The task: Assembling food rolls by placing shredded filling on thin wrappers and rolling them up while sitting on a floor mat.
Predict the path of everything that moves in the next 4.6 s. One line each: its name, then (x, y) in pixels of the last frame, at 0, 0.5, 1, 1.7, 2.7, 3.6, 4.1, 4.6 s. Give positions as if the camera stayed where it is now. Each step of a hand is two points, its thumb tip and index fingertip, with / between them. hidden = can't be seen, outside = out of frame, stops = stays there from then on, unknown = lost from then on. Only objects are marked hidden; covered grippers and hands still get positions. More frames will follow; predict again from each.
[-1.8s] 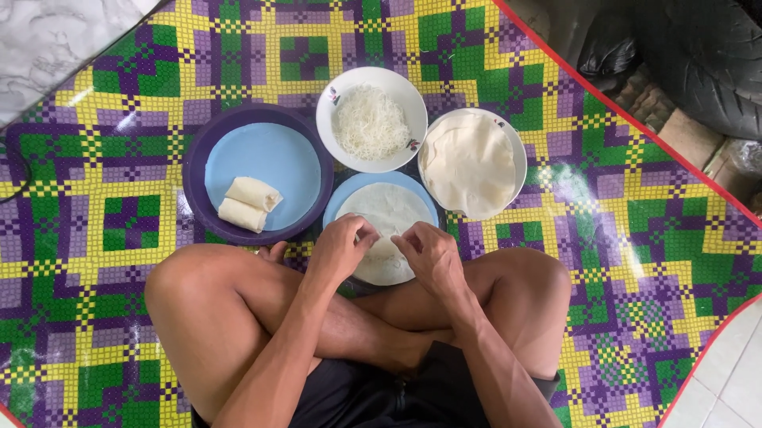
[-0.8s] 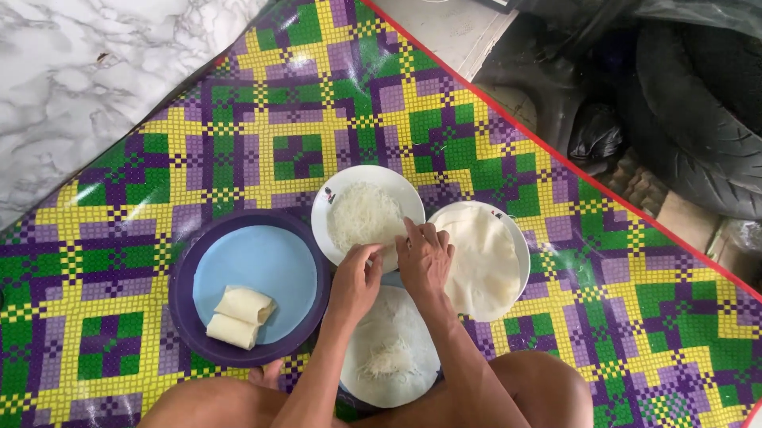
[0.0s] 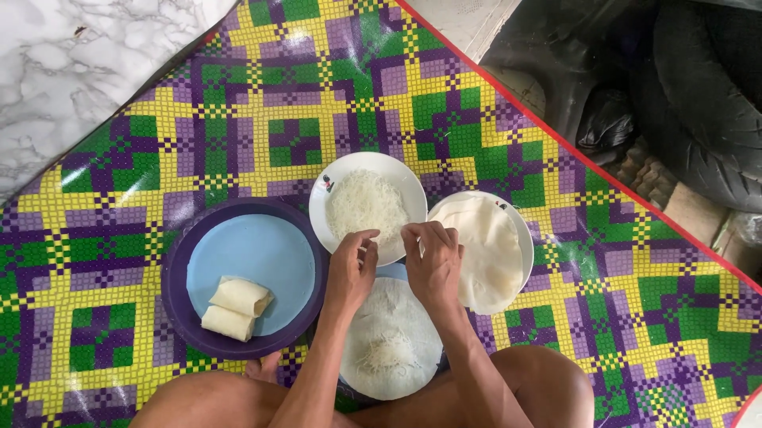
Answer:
pinch of shredded white filling: (399, 237) (400, 294) (399, 338) (391, 347) (388, 358) stops
left hand: (371, 244)/(378, 231) (363, 252)/(370, 240) (369, 330)/(376, 311) (382, 342)/(380, 320) (372, 321)/(368, 328) (373, 321)/(373, 318) (389, 337)/(377, 338) (383, 324)/(370, 335)
right hand: (406, 233)/(403, 238) (398, 287)/(400, 287) (406, 331)/(402, 331) (401, 351)/(390, 325) (401, 332)/(395, 331) (401, 327)/(409, 343) (403, 326)/(405, 338) (412, 317)/(415, 333)

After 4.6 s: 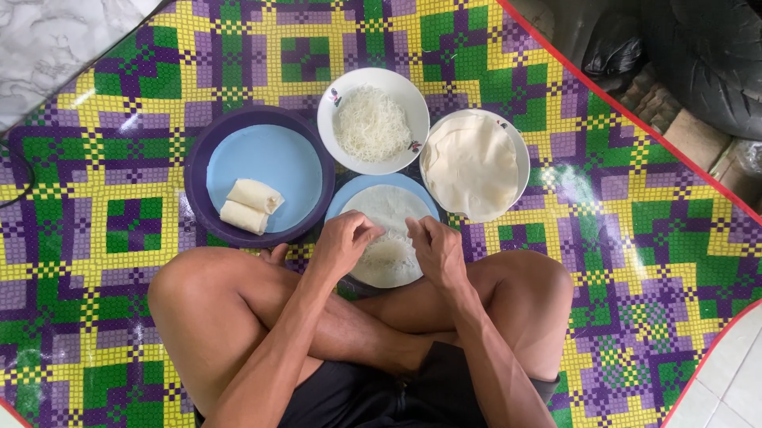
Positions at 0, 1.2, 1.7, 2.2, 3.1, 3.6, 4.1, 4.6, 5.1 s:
thin round wrapper: (386, 235) (386, 235) (386, 235) (385, 239) (375, 219) stops
pinch of shredded white filling: hidden hidden hidden hidden hidden hidden (371, 145) (387, 175) (384, 218)
left hand: (383, 225)/(370, 237) (361, 224)/(359, 218) (359, 223)/(356, 216) (338, 230)/(335, 215) (384, 251)/(380, 232) (354, 169)/(365, 160) (342, 154)/(346, 142) (346, 163)/(354, 153) (368, 216)/(374, 208)
right hand: (409, 221)/(412, 238) (426, 227)/(423, 210) (435, 216)/(431, 235) (432, 234)/(437, 224) (410, 249)/(399, 226) (389, 179)/(393, 171) (375, 142)/(372, 142) (392, 172)/(389, 172) (391, 224)/(386, 223)

